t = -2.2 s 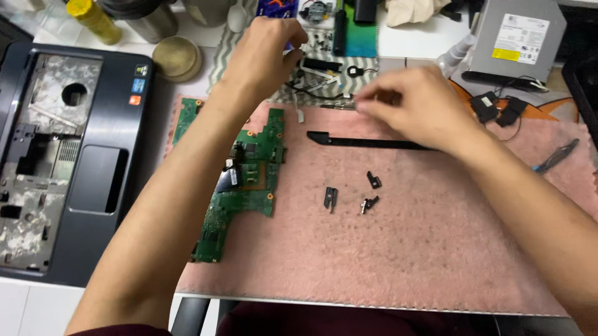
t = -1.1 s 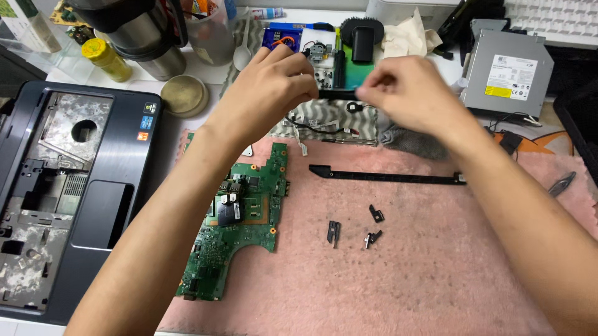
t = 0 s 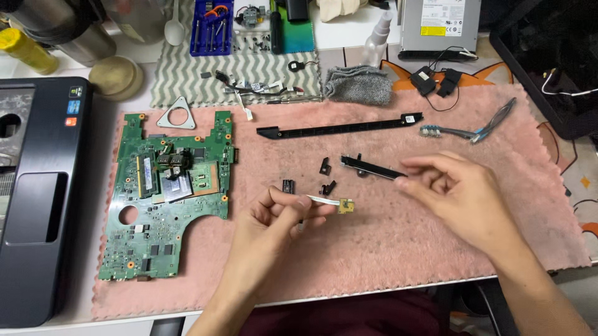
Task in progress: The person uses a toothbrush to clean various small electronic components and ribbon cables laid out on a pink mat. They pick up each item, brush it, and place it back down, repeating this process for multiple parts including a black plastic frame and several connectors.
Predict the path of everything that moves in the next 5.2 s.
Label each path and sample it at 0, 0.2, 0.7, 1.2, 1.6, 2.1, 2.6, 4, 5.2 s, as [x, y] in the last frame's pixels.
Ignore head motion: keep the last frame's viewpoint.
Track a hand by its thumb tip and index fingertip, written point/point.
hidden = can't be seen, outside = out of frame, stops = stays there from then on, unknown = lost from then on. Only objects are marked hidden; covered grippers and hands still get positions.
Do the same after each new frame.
short black bracket with metal tabs: [374, 168] [376, 169] [362, 159] [359, 163] [366, 162] stops
small yellow circuit board with white ribbon cable: [333, 203] [337, 214] [328, 217] [315, 218] [313, 212] [311, 202] [316, 204] [382, 242] [332, 226]
blue and grey toothbrush: [473, 133] [473, 133] [473, 133] [473, 133] [473, 133] hidden hidden [463, 133] [430, 215]
black power jack with cable: [254, 91] [254, 91] [254, 91] [254, 91] [245, 89] [233, 88] [232, 85] [301, 129] [301, 129]
bunch of white and silver ribbon cables with blue tips: [250, 94] [250, 94] [250, 94] [250, 94] [250, 94] [244, 97] [239, 84] [301, 127] [301, 127]
left hand: [307, 200]/[306, 209] [324, 214]/[314, 215] [317, 221]/[318, 216] [305, 225]/[306, 213] [302, 222]/[302, 212] [300, 222]/[301, 212] [303, 221]/[304, 212] [365, 247]/[370, 229] [329, 269]/[319, 244]
right hand: [400, 187]/[400, 163] [378, 186]/[374, 162] [369, 181]/[351, 164] [337, 161]/[325, 145] [190, 84]/[183, 73] [247, 102]/[240, 81] [250, 96]/[249, 85] [469, 132]/[472, 118] [389, 220]/[383, 211]

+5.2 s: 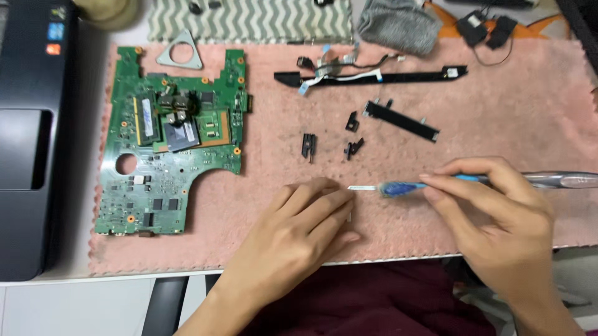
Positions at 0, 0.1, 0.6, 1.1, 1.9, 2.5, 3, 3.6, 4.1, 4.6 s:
small yellow circuit board with white ribbon cable: [364, 189] [357, 187] [372, 188] [376, 190] [374, 189] [374, 185] [364, 187] [370, 190] [413, 205] [386, 226]
blue and grey toothbrush: [486, 180] [466, 178] [468, 181] [486, 180] [481, 185] [462, 180] [421, 192] [477, 196] [499, 204] [484, 190]
left hand: [361, 234]/[349, 207] [364, 240]/[349, 202] [383, 245]/[374, 192] [386, 241]/[386, 195] [386, 239]/[381, 196] [340, 195]/[343, 188] [330, 210]/[355, 177] [333, 208]/[361, 174] [381, 209]/[387, 203] [367, 232]/[365, 214]
right hand: [429, 185]/[424, 174] [411, 181]/[408, 175] [422, 181]/[421, 182] [438, 184]/[437, 182] [430, 186]/[426, 187] [419, 188]/[414, 186] [381, 206]/[374, 202] [447, 205]/[444, 200] [497, 206]/[496, 197] [453, 191]/[453, 185]

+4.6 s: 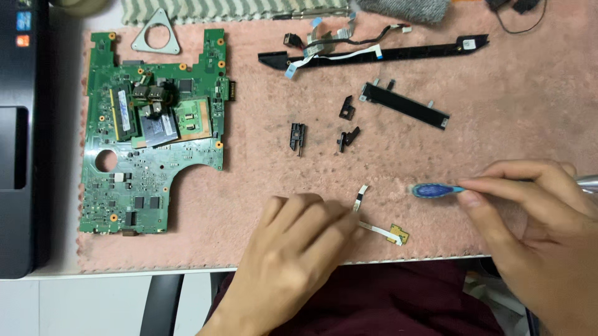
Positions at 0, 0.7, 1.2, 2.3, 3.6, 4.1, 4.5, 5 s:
small yellow circuit board with white ribbon cable: [379, 231] [385, 219] [391, 270] [402, 292] [398, 277] [397, 284] [393, 274] [394, 261]
blue and grey toothbrush: [500, 188] [488, 173] [469, 171] stops
left hand: [359, 236]/[357, 216] [368, 205]/[374, 193] [381, 234]/[394, 224] [390, 250]/[385, 238] [380, 241]/[385, 217] [384, 247]/[388, 229] [386, 244]/[392, 230] [389, 241]/[394, 226]
right hand: [464, 187]/[464, 179] [453, 171]/[450, 159] [402, 241]/[389, 236] [409, 260]/[400, 241] [402, 243]/[393, 234] [403, 251]/[395, 240] [402, 248]/[397, 234] [395, 236]/[395, 232]

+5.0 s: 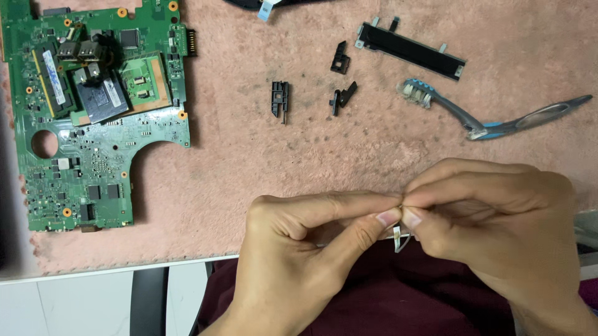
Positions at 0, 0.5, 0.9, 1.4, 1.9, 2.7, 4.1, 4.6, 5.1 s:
small yellow circuit board with white ribbon cable: [399, 243] [406, 240] [401, 232] [384, 201] [383, 200] [383, 194] [382, 195] [389, 193] [398, 192]
blue and grey toothbrush: [488, 129] [488, 129] [488, 129] [491, 127] [511, 140] [472, 130] [509, 178] [523, 176] [553, 172]
left hand: [394, 222]/[400, 204] [391, 218]/[401, 206] [387, 204]/[397, 178] [356, 172]/[363, 159] [367, 205]/[356, 173] [372, 219]/[354, 171] [362, 190]/[365, 151] [366, 186]/[354, 175] [371, 188]/[367, 182]
right hand: [398, 211]/[398, 207] [395, 213]/[399, 211] [416, 201]/[402, 191] [461, 128]/[482, 105] [441, 152]/[454, 137] [404, 141]/[400, 137] [453, 194]/[441, 188] [459, 182]/[446, 188] [496, 177]/[481, 182]

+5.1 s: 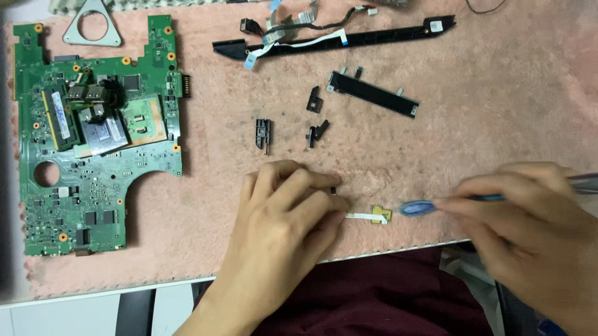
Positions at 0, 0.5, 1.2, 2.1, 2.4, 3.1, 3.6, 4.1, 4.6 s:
small yellow circuit board with white ribbon cable: [366, 217] [385, 223] [372, 223] outside outside outside stops
blue and grey toothbrush: [495, 197] [508, 136] [484, 156] [484, 156] [484, 156] [484, 156] [484, 156] [484, 156] [512, 156]
black power jack with cable: [304, 26] [304, 26] [304, 26] [304, 26] [304, 26] [299, 34] outside [359, 197] [353, 186]
left hand: [346, 213]/[342, 207] [390, 229]/[368, 221] [347, 223]/[353, 207] [226, 212]/[247, 186] [221, 212]/[240, 189] [249, 202]/[253, 196] [246, 177]/[246, 167] [319, 190]/[320, 144] [361, 226]/[369, 163]
right hand: [451, 202]/[439, 206] [467, 144]/[463, 133] [387, 228]/[380, 201] [251, 0]/[266, 11] outside [286, 36]/[273, 21] outside [359, 205]/[349, 195] [481, 154]/[482, 142]

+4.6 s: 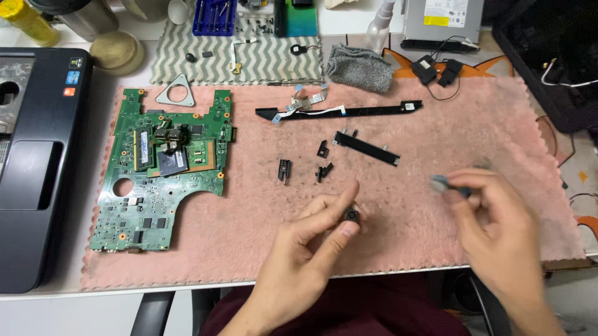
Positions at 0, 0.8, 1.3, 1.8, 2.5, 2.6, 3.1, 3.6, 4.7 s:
blue and grey toothbrush: [464, 191] [449, 201] [455, 201] [440, 211] [438, 215] [442, 206] [467, 198] [459, 195] [456, 185]
black power jack with cable: [352, 217] [344, 245] [346, 247] [346, 256] [346, 259] [343, 258] [348, 247] [341, 227] [337, 235]
left hand: [355, 229]/[361, 186] [364, 231]/[359, 214] [363, 231]/[360, 216] [362, 239]/[363, 222] [362, 239]/[365, 225] [364, 237]/[362, 226] [369, 244]/[367, 217] [365, 225]/[353, 179] [362, 224]/[360, 220]
right hand: [448, 193]/[447, 184] [403, 211]/[414, 206] [419, 207]/[432, 204] [410, 225]/[406, 217] [443, 224]/[420, 213] [431, 222]/[413, 212] [454, 199]/[462, 195] [434, 209]/[431, 203] [417, 196]/[420, 191]

